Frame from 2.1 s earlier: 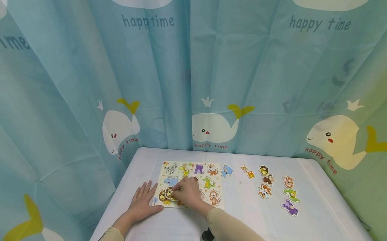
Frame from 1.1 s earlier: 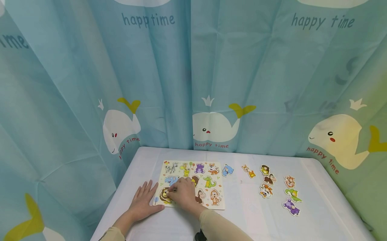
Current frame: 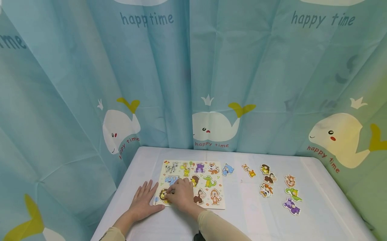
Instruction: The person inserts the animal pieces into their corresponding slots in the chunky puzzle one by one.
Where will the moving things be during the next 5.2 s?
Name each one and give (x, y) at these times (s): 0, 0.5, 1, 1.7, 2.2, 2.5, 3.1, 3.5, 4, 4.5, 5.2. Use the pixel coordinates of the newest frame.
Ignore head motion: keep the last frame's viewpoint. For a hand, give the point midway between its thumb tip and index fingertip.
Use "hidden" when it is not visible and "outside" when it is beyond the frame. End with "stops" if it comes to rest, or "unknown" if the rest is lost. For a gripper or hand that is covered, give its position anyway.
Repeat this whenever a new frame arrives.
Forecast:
right hand: (165, 196) (165, 196) (166, 195) (187, 180) (210, 171) (222, 167) (231, 167) (230, 169) (228, 170) stops

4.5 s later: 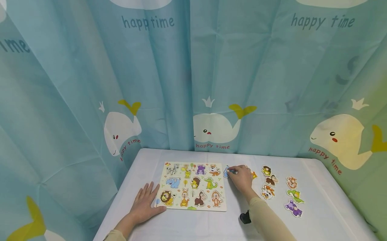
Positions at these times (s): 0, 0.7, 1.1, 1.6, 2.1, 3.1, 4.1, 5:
blue elephant puzzle piece: (228, 172) (229, 173) (231, 175) (230, 176) (230, 176) (230, 176) (222, 173) (200, 177)
right hand: (229, 172) (230, 173) (233, 175) (232, 177) (232, 177) (233, 177) (224, 175) (202, 179)

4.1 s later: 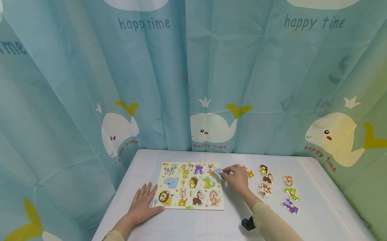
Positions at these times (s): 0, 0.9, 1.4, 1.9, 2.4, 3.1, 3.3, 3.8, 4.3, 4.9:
blue elephant puzzle piece: (220, 172) (198, 177) (189, 178) (179, 180) (172, 181) (170, 182) stops
right hand: (222, 174) (199, 178) (190, 179) (181, 181) (174, 182) (172, 183) (172, 182) stops

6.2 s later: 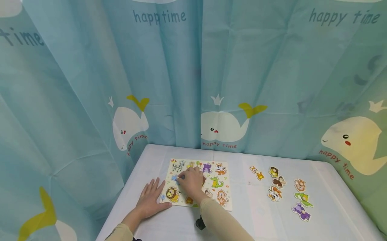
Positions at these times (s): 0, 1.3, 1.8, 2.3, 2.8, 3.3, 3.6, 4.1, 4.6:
right hand: (178, 179) (197, 169) (220, 165) (236, 168) (249, 172) (258, 175) (262, 175) (259, 173) (258, 173)

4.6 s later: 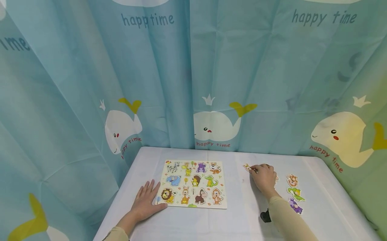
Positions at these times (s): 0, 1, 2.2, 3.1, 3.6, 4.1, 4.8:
orange kangaroo puzzle piece: (248, 169) (247, 170) (246, 171) (228, 174) (216, 179) (206, 184) (192, 191)
right hand: (252, 171) (248, 171) (248, 171) (229, 174) (216, 180) (205, 184) (192, 190)

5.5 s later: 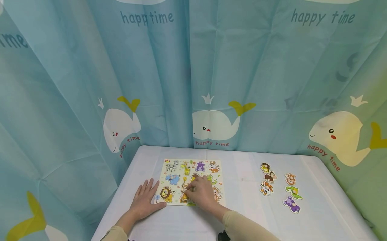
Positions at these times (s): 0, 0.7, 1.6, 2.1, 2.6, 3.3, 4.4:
right hand: (185, 193) (183, 194) (183, 195) (183, 195) (183, 195) (183, 196) (224, 178)

